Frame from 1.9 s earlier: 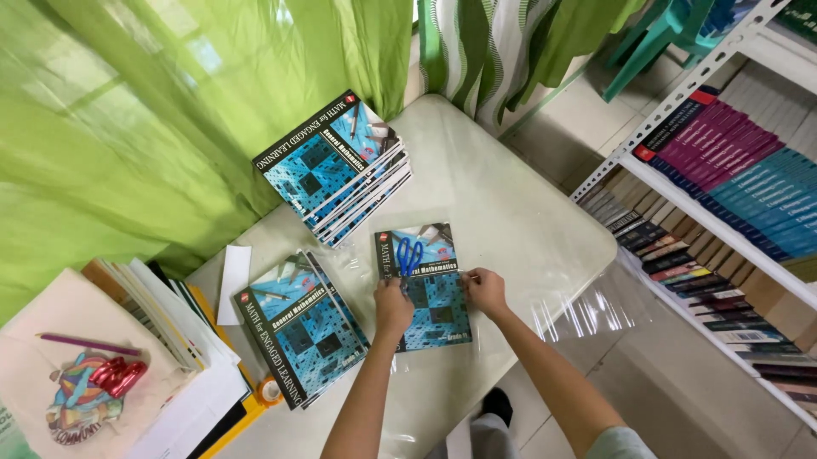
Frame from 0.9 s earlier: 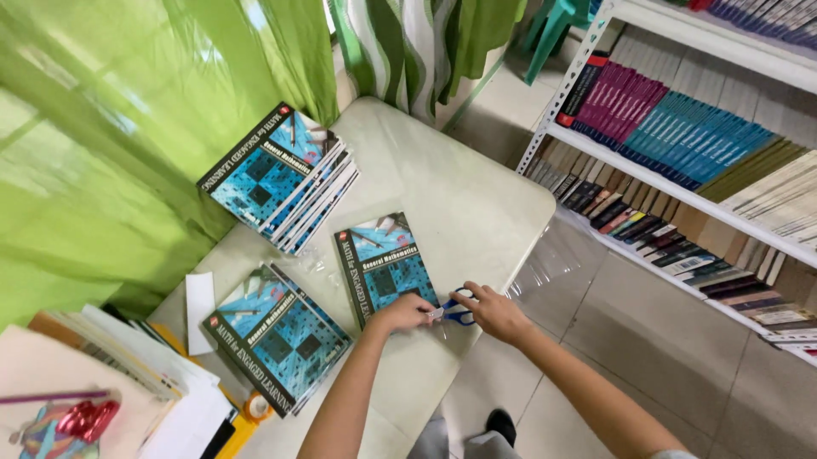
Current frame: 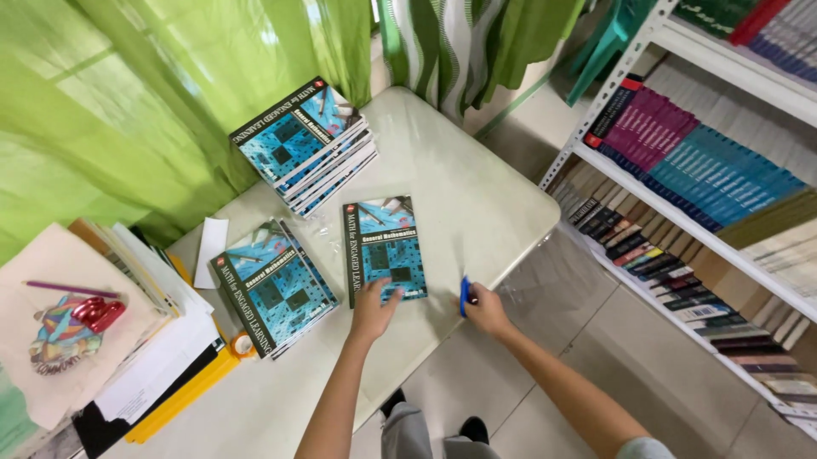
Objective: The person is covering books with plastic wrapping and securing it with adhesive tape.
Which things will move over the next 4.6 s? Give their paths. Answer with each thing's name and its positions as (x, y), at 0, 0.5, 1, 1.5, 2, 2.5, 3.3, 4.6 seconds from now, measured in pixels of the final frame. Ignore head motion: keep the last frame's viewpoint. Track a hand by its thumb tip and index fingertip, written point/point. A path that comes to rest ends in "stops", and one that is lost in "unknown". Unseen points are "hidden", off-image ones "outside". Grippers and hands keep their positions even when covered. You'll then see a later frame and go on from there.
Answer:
blue-handled scissors: (465, 291) (432, 232) (437, 229) (454, 235) (436, 216) (437, 220) (448, 240) (426, 241)
left hand: (401, 291)/(388, 279) (370, 288)/(359, 272) (360, 268)/(352, 252) (364, 257)/(359, 257) (363, 257)/(357, 257) (363, 256)/(357, 257) (364, 251)/(350, 233) (399, 278)/(388, 253)
right hand: (455, 301)/(466, 300) (426, 252)/(436, 254) (434, 249)/(441, 248) (443, 251)/(451, 249) (438, 234)/(446, 231) (441, 238)/(445, 235) (450, 263)/(452, 256) (431, 260)/(441, 254)

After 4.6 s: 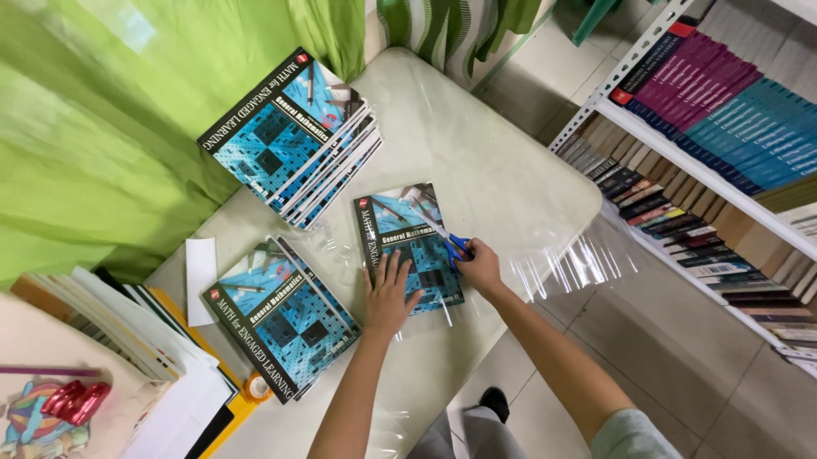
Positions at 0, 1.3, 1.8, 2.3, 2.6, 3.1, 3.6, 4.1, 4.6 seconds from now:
blue-handled scissors: (447, 238) (454, 237) (455, 238) (461, 258) (479, 256) (527, 360) (524, 369) (508, 359) (498, 363)
left hand: (423, 290)/(407, 261) (427, 298)/(414, 257) (431, 302)/(414, 255) (431, 305)/(413, 257) (435, 301)/(431, 273) (464, 324)/(461, 302) (458, 322)/(453, 304) (455, 323)/(460, 305) (447, 319)/(454, 298)
right hand: (454, 261)/(464, 253) (462, 257)/(468, 251) (464, 257)/(469, 250) (473, 277)/(477, 271) (485, 271)/(485, 276) (534, 365)/(546, 394) (531, 371)/(535, 405) (513, 362)/(513, 395) (502, 365)/(501, 398)

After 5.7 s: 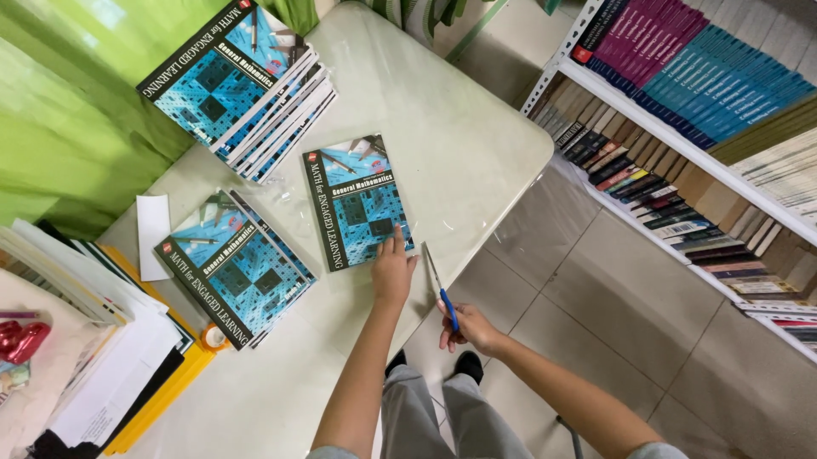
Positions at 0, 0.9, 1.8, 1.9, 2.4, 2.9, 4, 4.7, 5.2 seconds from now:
blue-handled scissors: (442, 293) (440, 285) (425, 224) (422, 216) (411, 173) (403, 151) (407, 152) (410, 150) (417, 183)
left hand: (417, 258)/(395, 224) (427, 262)/(393, 222) (412, 257)/(397, 220) (405, 253)/(396, 220) (429, 257)/(400, 221) (428, 261)/(399, 223) (431, 260)/(390, 219) (432, 265)/(392, 218) (423, 264)/(387, 217)
right hand: (441, 299)/(446, 322) (439, 292)/(446, 313) (422, 229)/(422, 258) (421, 221)/(424, 248) (408, 178)/(418, 205) (399, 156)/(410, 184) (402, 159)/(415, 182) (404, 154)/(417, 178) (414, 187)/(426, 212)

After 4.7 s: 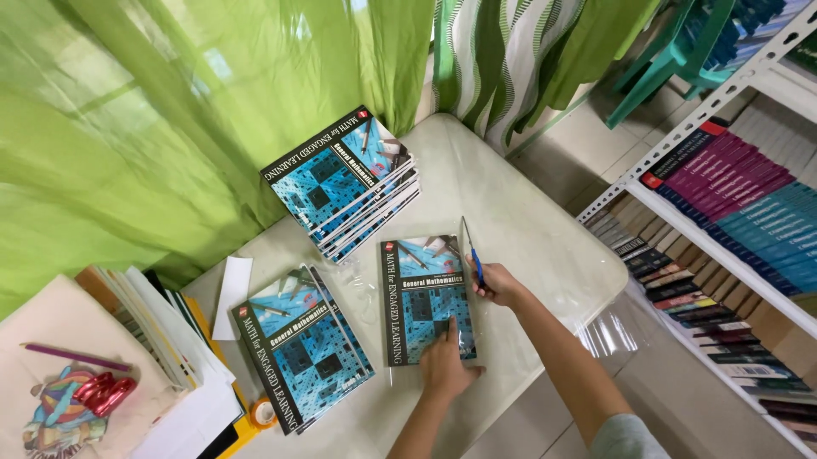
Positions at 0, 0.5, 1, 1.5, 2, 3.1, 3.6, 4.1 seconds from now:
blue-handled scissors: (474, 252) (478, 286) (473, 251) (501, 232) (507, 233) (498, 238) stops
blue and black math textbook: (428, 300) (428, 300) (426, 300) (445, 292) (435, 291) (415, 297) (422, 299) (421, 303)
left hand: (484, 374)/(448, 316) (475, 371)/(443, 315) (485, 353)/(444, 315) (497, 318)/(461, 313) (484, 318)/(451, 310) (387, 321)/(384, 319) (404, 325)/(400, 312) (396, 331)/(390, 308)
right hand: (467, 255)/(476, 279) (474, 289)/(481, 315) (468, 254)/(474, 281) (500, 244)/(509, 258) (518, 237)/(524, 247) (455, 303)/(461, 304) (464, 301)/(467, 300) (460, 297)/(462, 297)

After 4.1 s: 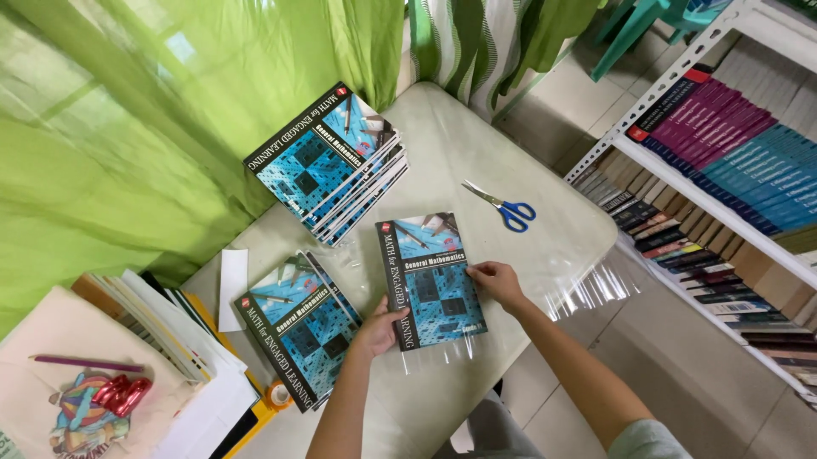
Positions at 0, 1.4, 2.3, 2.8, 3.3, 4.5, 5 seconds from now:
blue and black math textbook: (431, 280) (448, 278) (439, 279) stops
orange adhesive tape roll: (278, 395) (278, 395) (278, 395) (291, 389) (315, 439) (514, 358) (513, 359)
left hand: (408, 310)/(399, 287) (408, 296)/(401, 290) (325, 384)/(321, 367) (301, 429)/(287, 395) outside/(305, 450) (509, 374)/(509, 349) (511, 373)/(509, 349)
right hand: (469, 271)/(471, 271) (490, 273)/(489, 269) (368, 357)/(367, 351) (311, 452)/(309, 444) (336, 418)/(330, 408) (522, 346)/(516, 352) (531, 352)/(522, 356)

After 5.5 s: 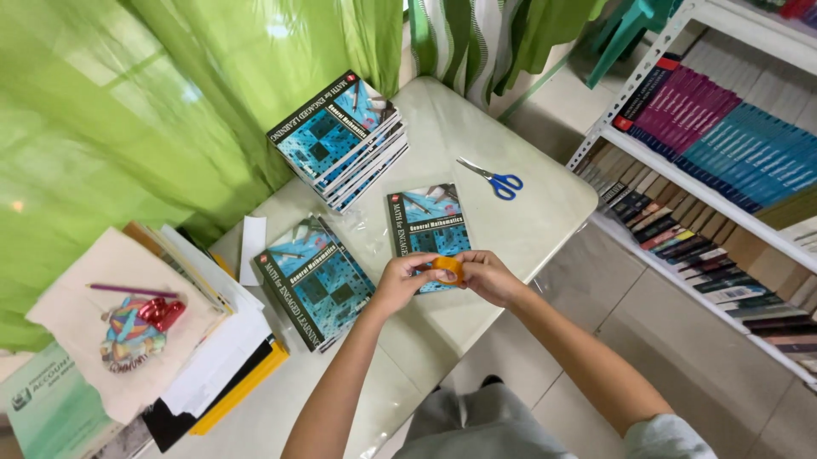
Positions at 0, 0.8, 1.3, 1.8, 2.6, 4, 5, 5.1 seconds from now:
blue-handled scissors: (493, 179) (493, 179) (477, 185) (491, 191) (391, 320) (358, 355) stops
orange adhesive tape roll: (447, 270) (464, 186) (467, 188) (462, 205) (371, 327) (351, 341) (376, 334) (374, 338)
left hand: (439, 274)/(440, 258) (458, 196)/(453, 187) (465, 201)/(457, 197) (461, 218)/(453, 211) (375, 334)/(369, 324) (352, 345)/(353, 327) (374, 333)/(377, 315) (375, 334)/(380, 316)
right hand: (461, 270)/(454, 269) (494, 192)/(481, 186) (489, 200)/(494, 192) (496, 205)/(499, 211) (389, 342)/(397, 339) (371, 325)/(367, 331) (403, 323)/(390, 325) (405, 327)/(394, 323)

